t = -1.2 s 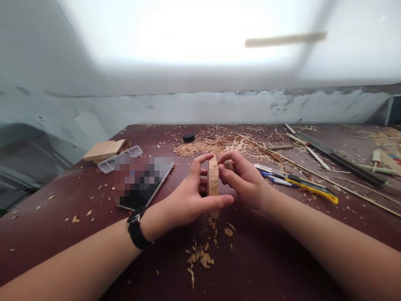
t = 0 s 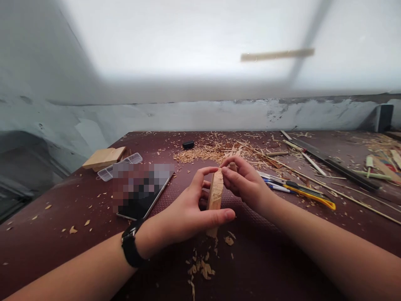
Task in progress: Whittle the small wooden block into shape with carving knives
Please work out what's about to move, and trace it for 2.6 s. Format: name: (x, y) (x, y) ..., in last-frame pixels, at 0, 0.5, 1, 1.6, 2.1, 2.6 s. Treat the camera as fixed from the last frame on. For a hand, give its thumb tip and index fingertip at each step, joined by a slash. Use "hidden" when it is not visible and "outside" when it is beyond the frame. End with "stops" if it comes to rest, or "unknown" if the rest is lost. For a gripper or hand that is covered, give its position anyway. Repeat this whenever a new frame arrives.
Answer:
small rounded wooden block: (215, 201) (213, 209) (211, 204) (205, 210) (204, 218) (202, 226)
wooden-handled carving knife: (232, 168) (228, 173) (227, 173) (223, 184) (217, 198) (221, 202)
left hand: (234, 215)/(220, 172) (230, 191)/(217, 179) (233, 201)/(222, 178) (199, 236)/(223, 205) (211, 165)/(233, 176) (223, 180)/(224, 206)
right hand: (221, 168)/(223, 170) (216, 178)/(217, 180) (217, 178)/(217, 177) (231, 171)/(236, 196) (216, 180)/(223, 214) (215, 180)/(226, 217)

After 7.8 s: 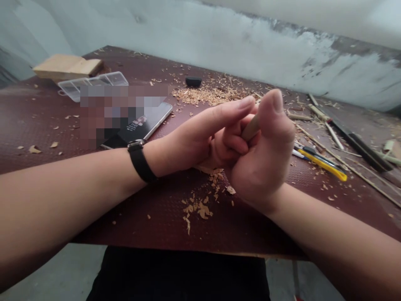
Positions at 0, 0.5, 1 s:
wooden-handled carving knife: (250, 130) (234, 137) (238, 134)
right hand: (270, 80)/(242, 159) (243, 106)/(228, 162) (243, 88)/(239, 153)

